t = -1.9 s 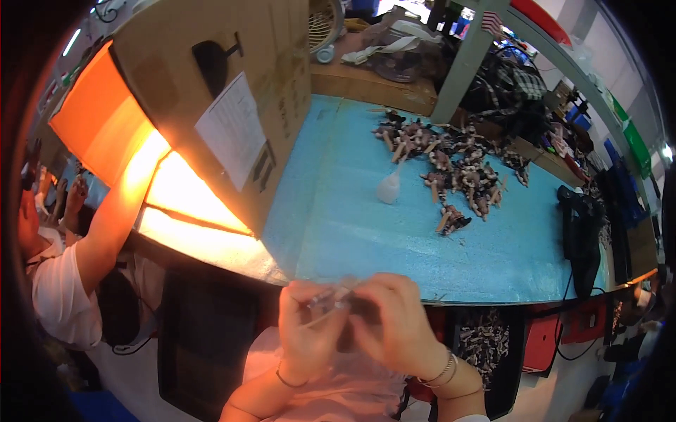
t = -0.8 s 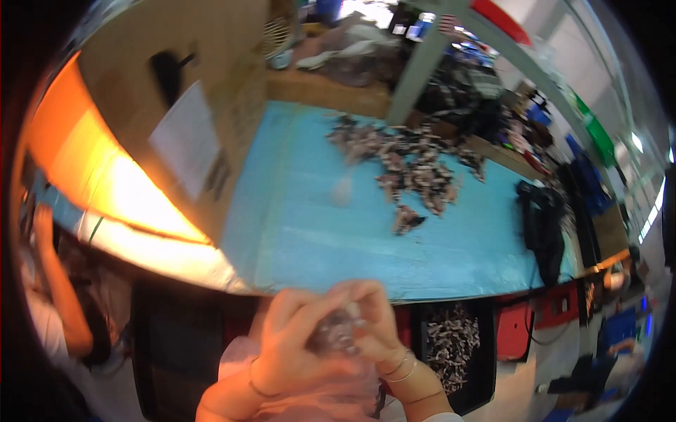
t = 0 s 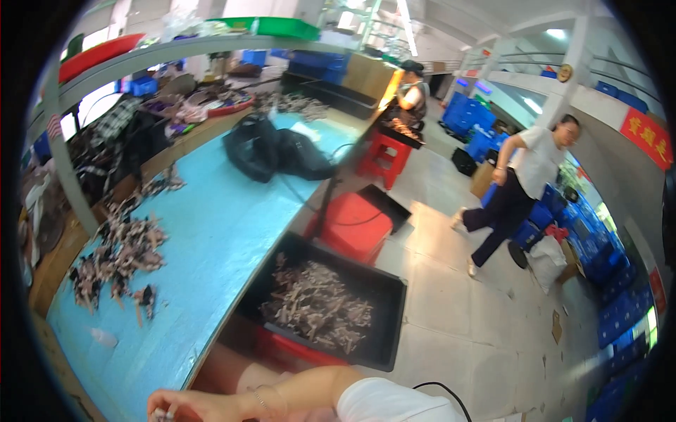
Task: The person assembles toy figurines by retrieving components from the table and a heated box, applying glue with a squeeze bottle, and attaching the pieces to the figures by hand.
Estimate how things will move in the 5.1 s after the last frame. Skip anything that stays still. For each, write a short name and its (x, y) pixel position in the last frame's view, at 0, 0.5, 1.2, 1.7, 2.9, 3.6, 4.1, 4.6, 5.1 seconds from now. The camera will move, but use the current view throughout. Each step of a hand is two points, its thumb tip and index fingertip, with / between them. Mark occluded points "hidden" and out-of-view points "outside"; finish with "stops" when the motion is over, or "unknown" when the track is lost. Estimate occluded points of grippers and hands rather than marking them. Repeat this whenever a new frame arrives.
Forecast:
toy figurine with tan sword: (165, 415) outside (296, 318) hidden hidden hidden hidden hidden hidden
toy figurine with tan sword: (145, 301) (145, 301) (145, 301) (154, 292) outside outside stops
white glue squeeze bottle: (103, 338) (103, 338) (103, 338) (103, 338) (125, 364) outside outside stops
left hand: outside outside (173, 350)/(153, 337) (162, 297)/(144, 304) outside outside outside outside outside
right hand: outside/(148, 419) outside/(182, 406) (298, 330)/(289, 305) (241, 311)/(230, 295) (134, 373)/(121, 357) outside/(171, 404) outside/(168, 416) outside/(176, 420) outside/(174, 415)

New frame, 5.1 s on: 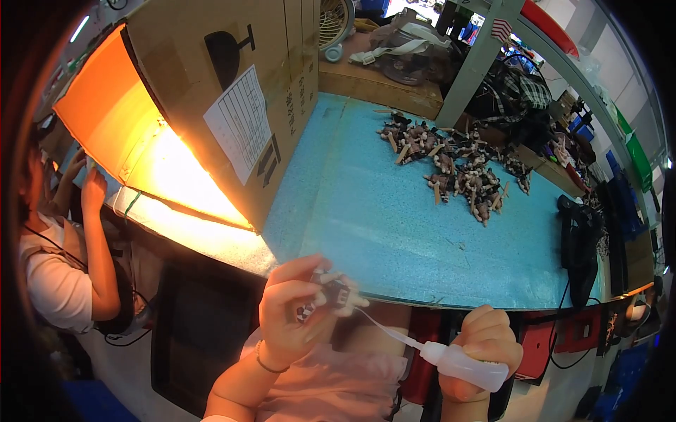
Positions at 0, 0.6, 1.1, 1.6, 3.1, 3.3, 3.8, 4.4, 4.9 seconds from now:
toy figurine with tan sword: (333, 294) (333, 294) (337, 298) (338, 301) (204, 364) (209, 362) (207, 356) (290, 304) (346, 322)
white glue squeeze bottle: (466, 367) (460, 363) (469, 355) (464, 358) hidden hidden hidden hidden (398, 200)
small beige figurine part: hidden hidden hidden hidden hidden hidden hidden (347, 277) (361, 310)
left hand: (339, 305)/(312, 287) (344, 310)/(314, 283) (347, 317)/(316, 285) (348, 318)/(318, 289) (218, 365)/(209, 346) (226, 366)/(213, 346) (226, 364)/(214, 337) (295, 321)/(288, 293) (334, 340)/(340, 314)
right hand: (442, 402)/(465, 352) (435, 406)/(463, 346) (449, 398)/(471, 338) (440, 400)/(468, 341) (212, 202)/(206, 184) (253, 168)/(263, 155) (213, 209)/(211, 204) (345, 285)/(348, 262) (374, 317)/(360, 294)

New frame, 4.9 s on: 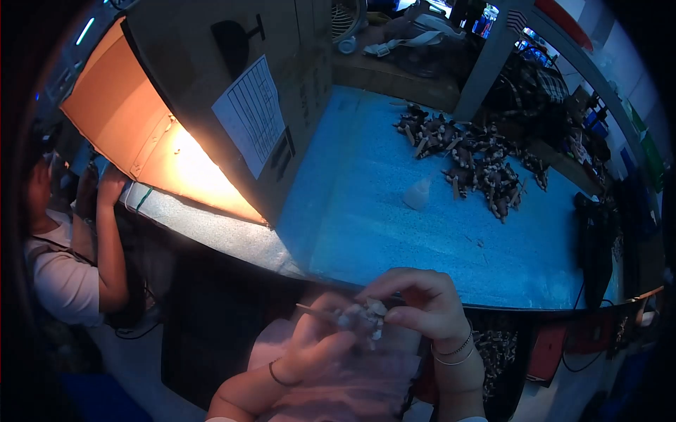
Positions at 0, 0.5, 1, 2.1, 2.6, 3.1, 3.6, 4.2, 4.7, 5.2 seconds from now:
toy figurine with tan sword: (359, 321) (355, 322) (341, 312) (357, 293) (398, 320) (392, 318) (387, 323) (370, 357) (405, 343) hidden
small beige figurine part: (375, 308) (367, 313) (355, 300) (366, 278) hidden hidden hidden hidden hidden hidden
left hand: (347, 339)/(354, 312) (345, 343)/(350, 316) (349, 331)/(333, 302) (351, 318)/(347, 291) (372, 308)/(378, 294) (402, 348)/(370, 292) (390, 353)/(375, 292) (367, 365)/(369, 343) (396, 367)/(409, 323) (433, 376)/(445, 354)
right hand: (389, 316)/(375, 292) (383, 326)/(366, 301) (380, 319)/(382, 305) (368, 312)/(382, 276) (399, 356)/(397, 292) (386, 347)/(386, 289) (385, 349)/(398, 290) (382, 369)/(386, 364) (411, 361)/(417, 337) (508, 323)/(523, 310)

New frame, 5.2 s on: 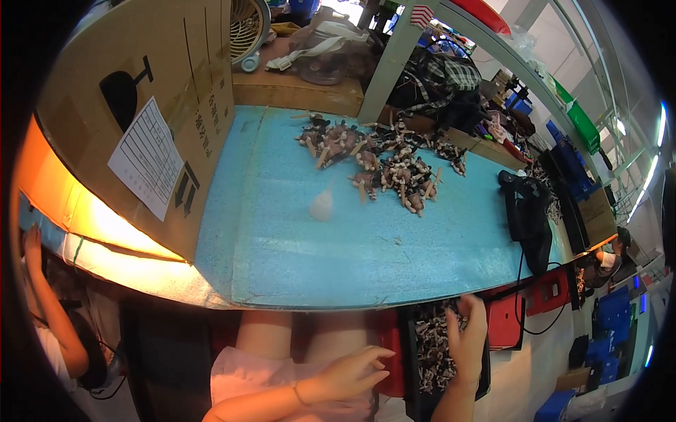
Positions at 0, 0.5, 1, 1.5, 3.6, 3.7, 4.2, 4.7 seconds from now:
toy figurine with tan sword: (414, 200) (421, 220) (391, 253) (276, 266) (276, 327) (271, 327) stops
toy figurine with black cape: hidden (396, 202) (379, 218) (371, 215) stops
white glue squeeze bottle: (322, 206) (322, 206) (322, 206) (327, 207) (418, 387) (414, 388) (412, 383) (423, 372)
left hand: (386, 375)/(392, 352) (358, 354)/(365, 336) (362, 278)/(366, 236) (282, 277)/(285, 258) (281, 329)/(256, 325) (281, 332)/(252, 324) (282, 336)/(250, 319) (281, 342)/(248, 319)
right hand: (449, 311)/(461, 296) (419, 222)/(427, 214) (393, 224)/(400, 242) (327, 216)/(341, 197) outside/(412, 368) outside/(416, 360) (405, 420)/(413, 359) (428, 413)/(431, 344)

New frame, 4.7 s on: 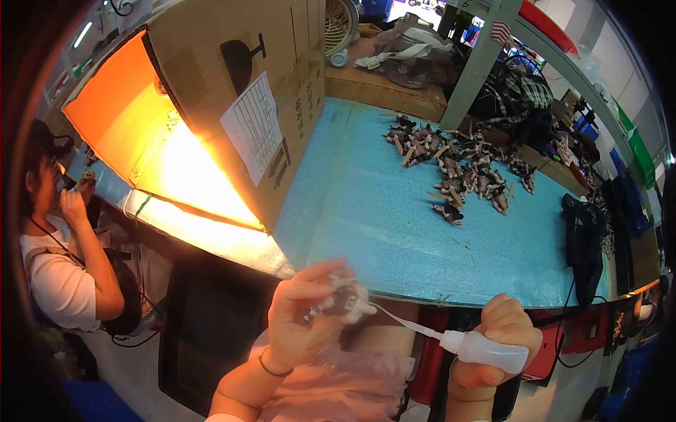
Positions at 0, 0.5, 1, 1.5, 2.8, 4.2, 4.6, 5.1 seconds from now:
toy figurine with tan sword: (342, 301) (344, 303) (339, 299) (283, 300) (197, 305) (310, 254) (307, 268) (336, 296)
white glue squeeze bottle: (487, 351) (485, 349) (485, 342) (410, 190) hidden (393, 185) stops
left hand: (349, 317)/(326, 289) (352, 322)/(328, 292) (345, 315)/(322, 289) (294, 319)/(274, 290) (194, 304)/(191, 291) (301, 260)/(310, 242) (296, 274)/(304, 253) (321, 300)/(331, 278)
right hand: (480, 396)/(491, 334) (478, 395)/(489, 331) (480, 380)/(491, 325) (401, 192)/(408, 184) (232, 160)/(237, 159) (373, 237)/(370, 227) (350, 247)/(339, 235) (368, 272)/(351, 249)

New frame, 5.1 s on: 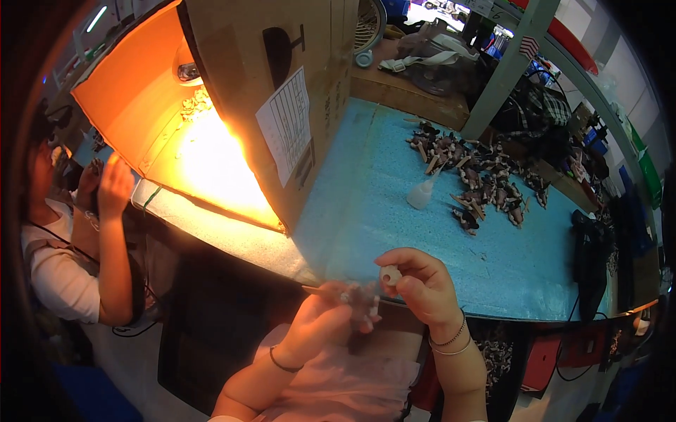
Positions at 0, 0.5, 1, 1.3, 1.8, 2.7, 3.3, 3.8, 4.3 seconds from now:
toy figurine with tan sword: (359, 304) (369, 318) (367, 320) (368, 324) (364, 326) (344, 297) (348, 287) (350, 289) (398, 316)
small beige figurine part: (391, 275) (381, 295) (377, 308) (376, 313) (372, 316) (359, 283) (360, 273) (364, 272) hidden
left hand: (344, 308)/(354, 286) (353, 321)/(377, 303) (354, 329)/(368, 310) (356, 335)/(364, 305) (351, 335)/(362, 304) (350, 307)/(338, 284) (355, 305)/(345, 282) (358, 309)/(347, 278) (403, 351)/(391, 285)
right hand: (395, 283)/(378, 258) (393, 300)/(369, 279) (391, 313)/(368, 293) (392, 317)/(365, 301) (391, 318)/(358, 306) (382, 302)/(383, 289) (387, 300)/(384, 281) (374, 309)/(377, 275) (393, 347)/(403, 280)

